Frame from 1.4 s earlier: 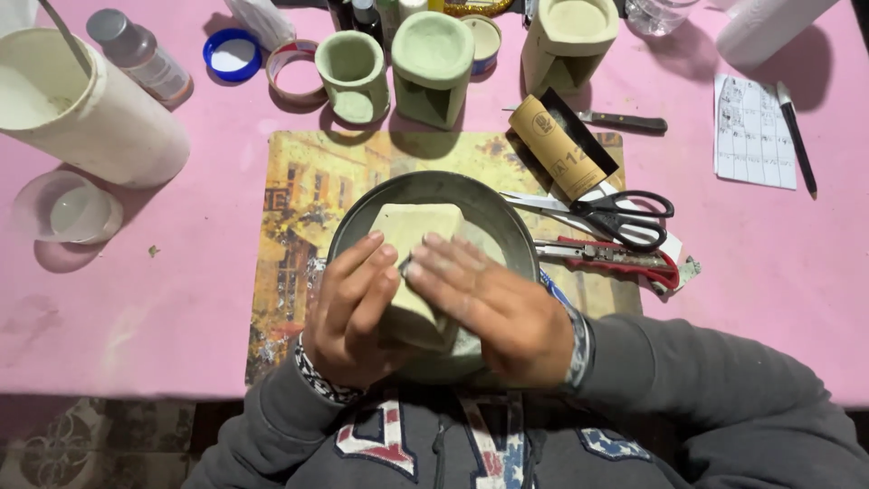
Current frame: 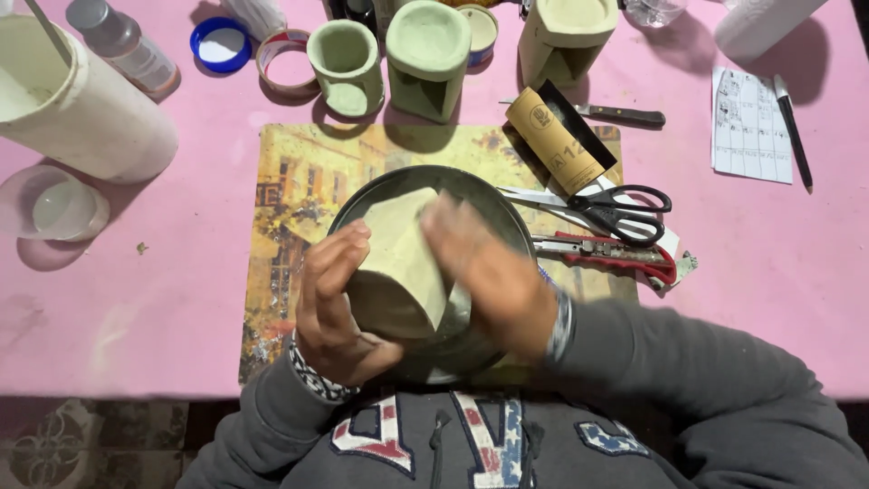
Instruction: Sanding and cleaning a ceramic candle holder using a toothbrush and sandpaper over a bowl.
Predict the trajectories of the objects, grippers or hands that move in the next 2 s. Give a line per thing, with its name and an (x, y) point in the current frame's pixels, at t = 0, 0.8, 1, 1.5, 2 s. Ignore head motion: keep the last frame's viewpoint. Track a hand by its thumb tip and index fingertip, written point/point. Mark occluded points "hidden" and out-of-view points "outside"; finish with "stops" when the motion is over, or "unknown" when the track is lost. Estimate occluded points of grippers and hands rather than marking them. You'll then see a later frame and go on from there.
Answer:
small dark sandpaper piece: (439, 198) (431, 192) (396, 273) (427, 197) (397, 265)
left hand: (401, 322)/(361, 247) (422, 327)/(363, 254) (432, 326)/(369, 258) (413, 324)/(366, 258) (398, 318)/(385, 258)
right hand: (476, 266)/(435, 211) (459, 293)/(423, 241) (460, 301)/(413, 257) (480, 256)/(431, 204) (492, 288)/(415, 246)

